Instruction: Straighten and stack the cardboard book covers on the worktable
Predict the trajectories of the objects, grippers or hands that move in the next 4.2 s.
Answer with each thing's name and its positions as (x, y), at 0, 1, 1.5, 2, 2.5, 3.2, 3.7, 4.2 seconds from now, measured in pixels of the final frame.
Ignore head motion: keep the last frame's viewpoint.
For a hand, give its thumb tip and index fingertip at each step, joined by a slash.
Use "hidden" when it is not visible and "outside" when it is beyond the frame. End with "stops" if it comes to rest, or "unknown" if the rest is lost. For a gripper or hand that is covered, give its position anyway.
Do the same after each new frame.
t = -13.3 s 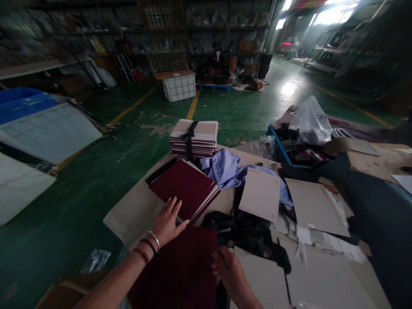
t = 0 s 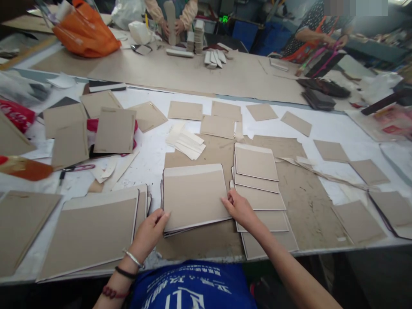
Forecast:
left hand: (170, 213)/(162, 225) (170, 213)/(162, 225) (170, 214)/(162, 225) (173, 215)/(163, 227) (172, 214)/(163, 226) (172, 214)/(163, 224) (171, 214)/(162, 225) (162, 220)/(186, 209)

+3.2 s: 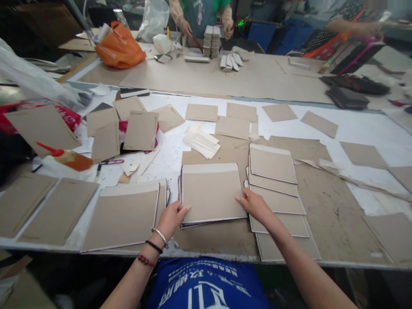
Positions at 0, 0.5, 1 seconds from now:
left hand: (190, 207)/(181, 215) (189, 207)/(181, 216) (181, 211)/(202, 203)

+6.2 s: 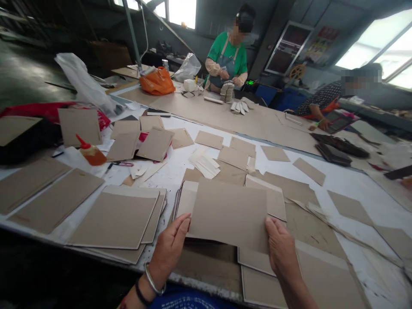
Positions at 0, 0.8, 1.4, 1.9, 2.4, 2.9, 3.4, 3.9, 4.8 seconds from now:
brown cardboard sheet: (229, 215) (205, 214) stops
left hand: (188, 223)/(191, 214) (182, 216)/(179, 221) (184, 216)/(179, 222) (182, 215)/(178, 221) stops
right hand: (268, 219)/(258, 219) (230, 220)/(233, 214) (230, 222)/(234, 216) (230, 221)/(234, 216) (229, 222)/(234, 217) (229, 222)/(233, 216) (228, 224)/(232, 223) stops

